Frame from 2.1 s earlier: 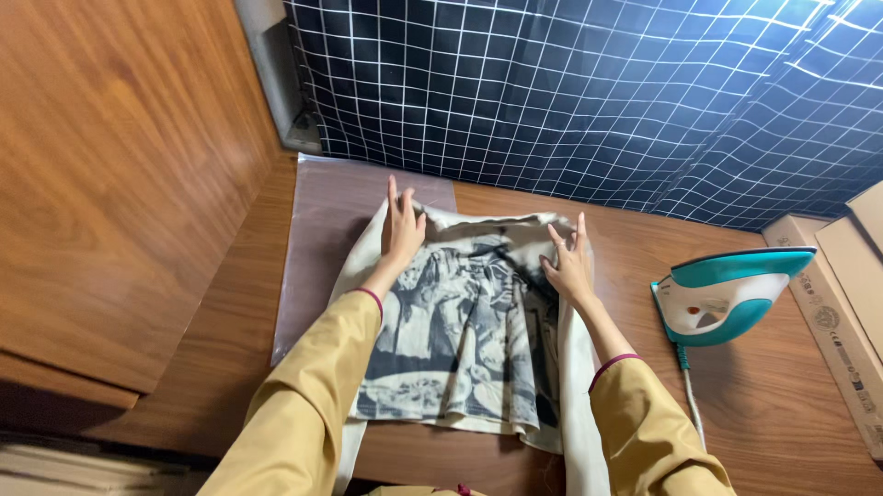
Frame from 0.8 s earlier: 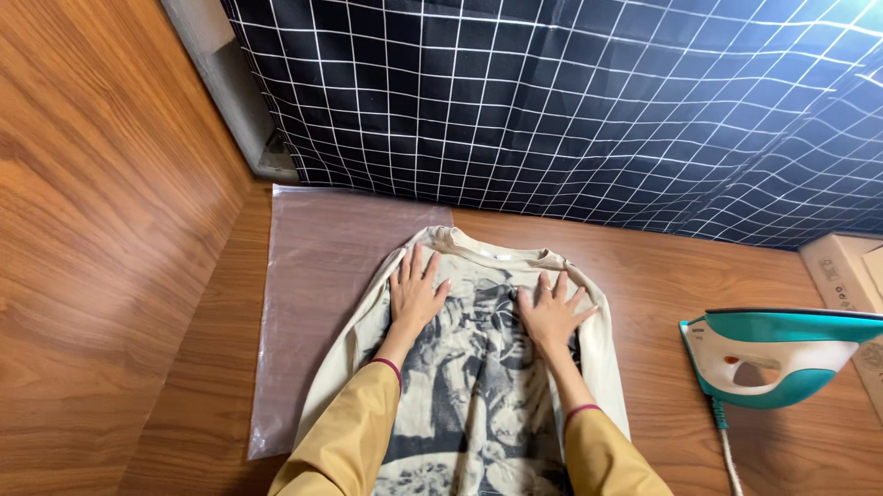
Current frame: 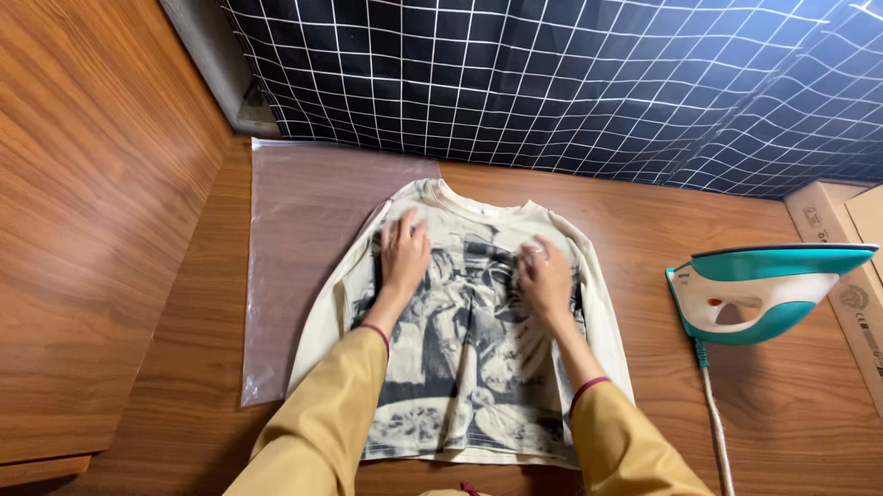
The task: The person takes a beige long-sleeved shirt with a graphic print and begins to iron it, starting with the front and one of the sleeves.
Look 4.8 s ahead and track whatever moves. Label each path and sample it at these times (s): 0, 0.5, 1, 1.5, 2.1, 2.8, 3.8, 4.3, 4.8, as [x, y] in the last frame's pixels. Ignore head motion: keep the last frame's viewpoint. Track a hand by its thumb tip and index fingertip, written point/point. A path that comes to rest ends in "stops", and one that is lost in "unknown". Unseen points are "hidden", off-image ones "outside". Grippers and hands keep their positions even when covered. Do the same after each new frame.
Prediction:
beige long-sleeved printed shirt: [466, 331] [467, 325] [463, 322] [466, 313] [461, 323] [464, 331] [478, 331] stops
clear plastic bag: [315, 241] [315, 241] [315, 241] [315, 241] [315, 241] [315, 241] [315, 216] [286, 246] [271, 245]
left hand: [427, 236]/[426, 222] [417, 275]/[408, 252] [437, 285]/[429, 261] [423, 271]/[417, 247] [364, 291]/[358, 272] [340, 268]/[323, 253] [308, 254]/[308, 235] [262, 253]/[257, 233] [354, 261]/[336, 251]
right hand: [520, 261]/[524, 246] [528, 288]/[529, 269] [464, 289]/[471, 265] [533, 286]/[528, 274] [564, 311]/[565, 300] [494, 306]/[496, 283] [517, 309]/[520, 279] [515, 307]/[519, 279] [495, 289]/[521, 266]

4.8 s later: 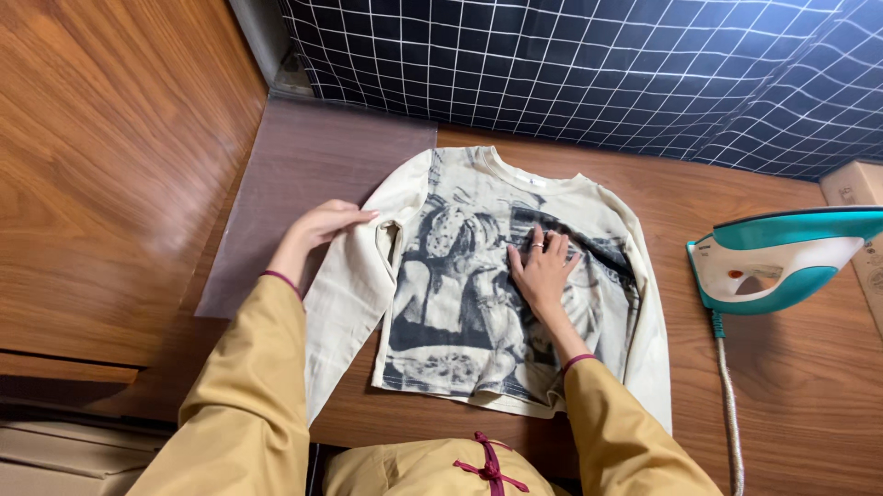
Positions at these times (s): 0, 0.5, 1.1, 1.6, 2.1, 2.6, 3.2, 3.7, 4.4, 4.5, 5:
left hand: [377, 215]/[360, 209] [349, 131]/[344, 137] [481, 214]/[473, 198] [465, 217]/[463, 197] [462, 218]/[460, 198] [462, 219]/[460, 198] [460, 218]/[458, 196] [491, 217]/[485, 196] [439, 210]/[436, 187] [421, 208]/[417, 186] [429, 263]/[426, 237]
right hand: [510, 248]/[537, 228] [502, 251]/[515, 227] [506, 223]/[513, 205] [613, 243]/[615, 250] [622, 233]/[620, 227] [597, 257]/[628, 243] [609, 250]/[630, 246] [548, 228]/[561, 207] [562, 234]/[574, 214] [578, 241]/[590, 221] [549, 299]/[560, 276]

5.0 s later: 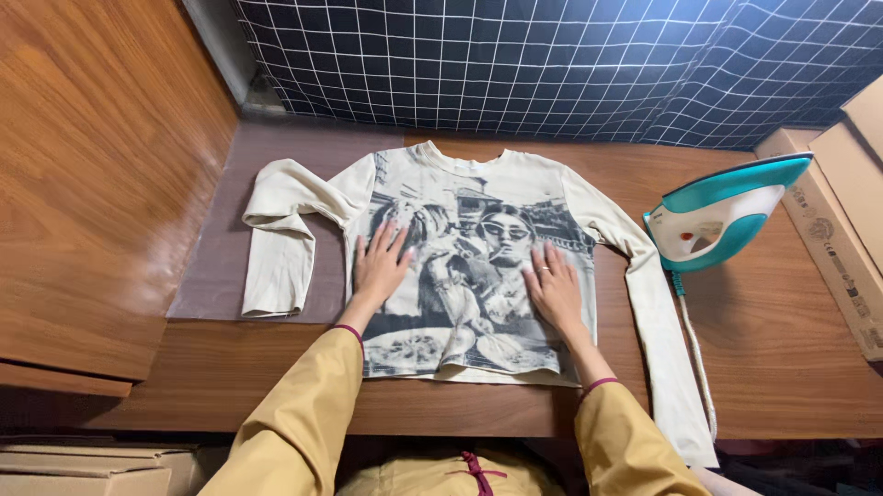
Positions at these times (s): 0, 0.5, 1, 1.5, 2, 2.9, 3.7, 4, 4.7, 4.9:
left hand: [411, 252]/[406, 228] [395, 297]/[386, 275] [348, 340]/[341, 335] [353, 339]/[344, 330] [343, 346]/[335, 346] [316, 349]/[294, 338] [437, 297]/[433, 280] [437, 265]/[428, 243] [419, 221]/[412, 201] [397, 209]/[389, 189]
right hand: [524, 272]/[532, 251] [538, 306]/[545, 280] [593, 349]/[616, 345] [594, 354]/[605, 350] [598, 348]/[606, 345] [609, 369]/[630, 369] [525, 315]/[533, 300] [533, 277]/[546, 259] [475, 224]/[484, 203] [506, 211]/[520, 194]

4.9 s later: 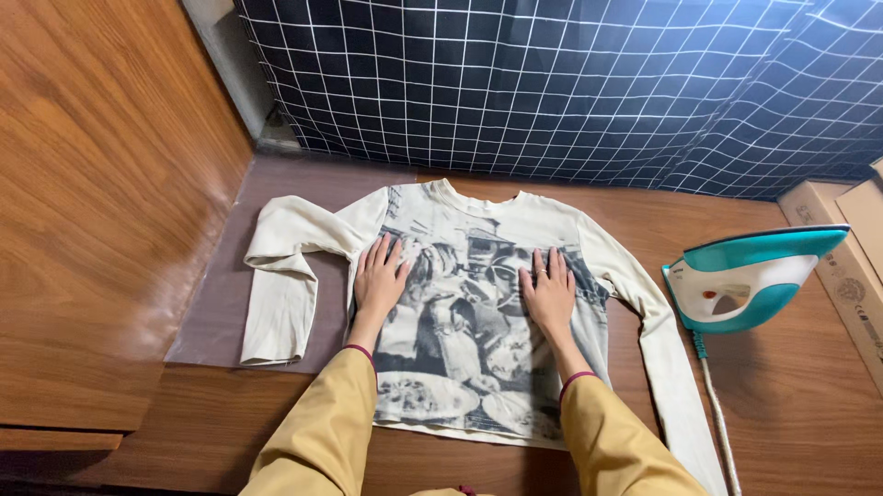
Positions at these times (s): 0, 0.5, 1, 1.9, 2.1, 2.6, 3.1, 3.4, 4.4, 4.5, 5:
left hand: [407, 262]/[400, 241] [467, 285]/[459, 262] [451, 243]/[437, 230] [428, 226]/[414, 208] [428, 225]/[414, 208] [443, 229]/[444, 209] [453, 230]/[451, 211] [454, 234]/[450, 214] [420, 259]/[411, 239] [434, 267]/[425, 244] [494, 307]/[487, 280]
right hand: [521, 271]/[536, 253] [466, 268]/[471, 247] [507, 254]/[518, 240] [480, 241]/[498, 223] [502, 225]/[526, 213] [502, 231]/[517, 237] [489, 226]/[504, 210] [523, 215]/[542, 205] [548, 291]/[561, 270] [554, 299]/[563, 280] [671, 322]/[706, 301]

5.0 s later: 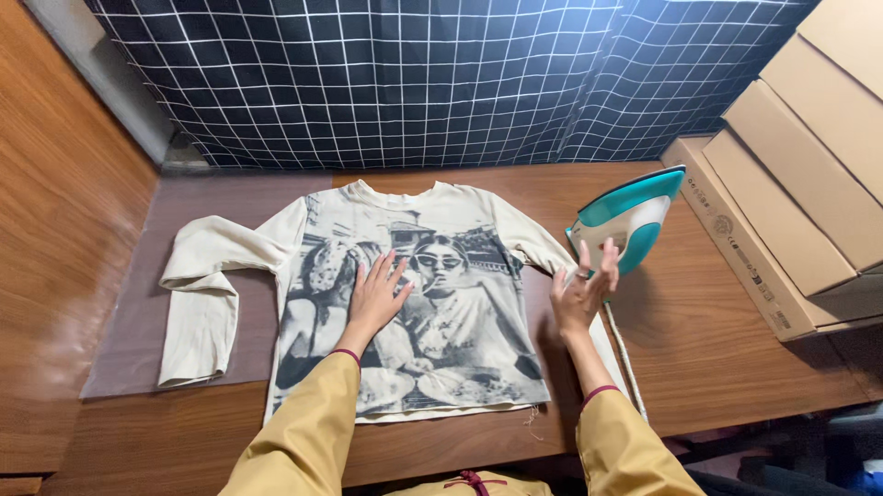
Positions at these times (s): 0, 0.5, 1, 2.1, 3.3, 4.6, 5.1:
teal and white iron: [621, 223] [620, 224] [603, 204] [421, 287] [429, 282] [426, 285] [453, 254]
left hand: [412, 286]/[405, 263] [414, 286]/[406, 266] [413, 288]/[405, 266] [387, 257]/[384, 240] [392, 240]/[392, 228] [391, 245]/[387, 231] [393, 247]/[388, 231]
right hand: [564, 269]/[584, 244] [606, 253]/[620, 263] [590, 238]/[609, 235] [415, 237]/[420, 226] [420, 234]/[422, 220] [420, 234]/[425, 221] [461, 201]/[469, 195]

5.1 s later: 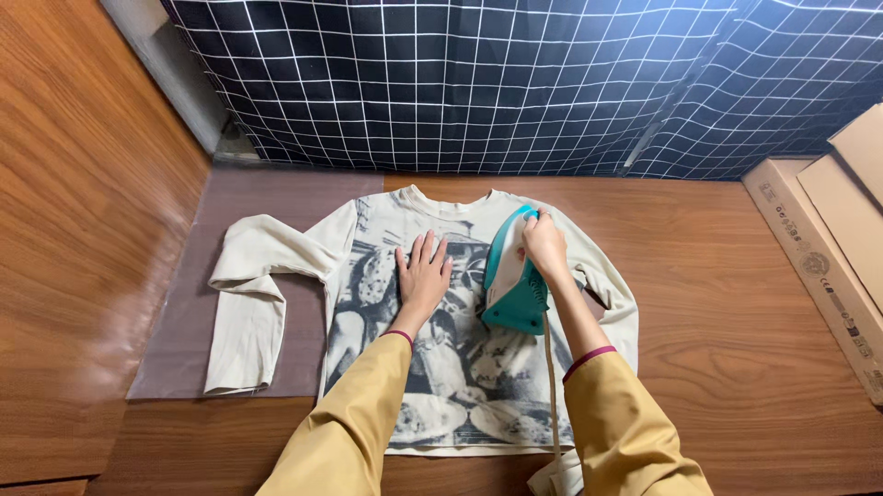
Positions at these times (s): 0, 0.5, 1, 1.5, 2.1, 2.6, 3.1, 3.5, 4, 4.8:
teal and white iron: [515, 273] [511, 287] [498, 292] [511, 264] [483, 300] [485, 273] [497, 254] [488, 293] [493, 256] [468, 295]
left hand: [451, 261]/[445, 241] [446, 259]/[443, 244] [460, 268]/[463, 248] [461, 267]/[463, 249] [431, 261]/[431, 240] [434, 259]/[431, 241] [435, 259]/[430, 240] [439, 248]/[436, 235] [445, 250]/[442, 232] [427, 261]/[424, 241]
right hand: [532, 218]/[538, 210] [518, 233]/[525, 222] [509, 243]/[519, 231] [527, 208]/[537, 204] [483, 249]/[487, 232] [488, 224]/[494, 214] [510, 200]/[515, 191] [483, 241]/[487, 226] [502, 205]/[508, 196] [457, 248]/[458, 231]

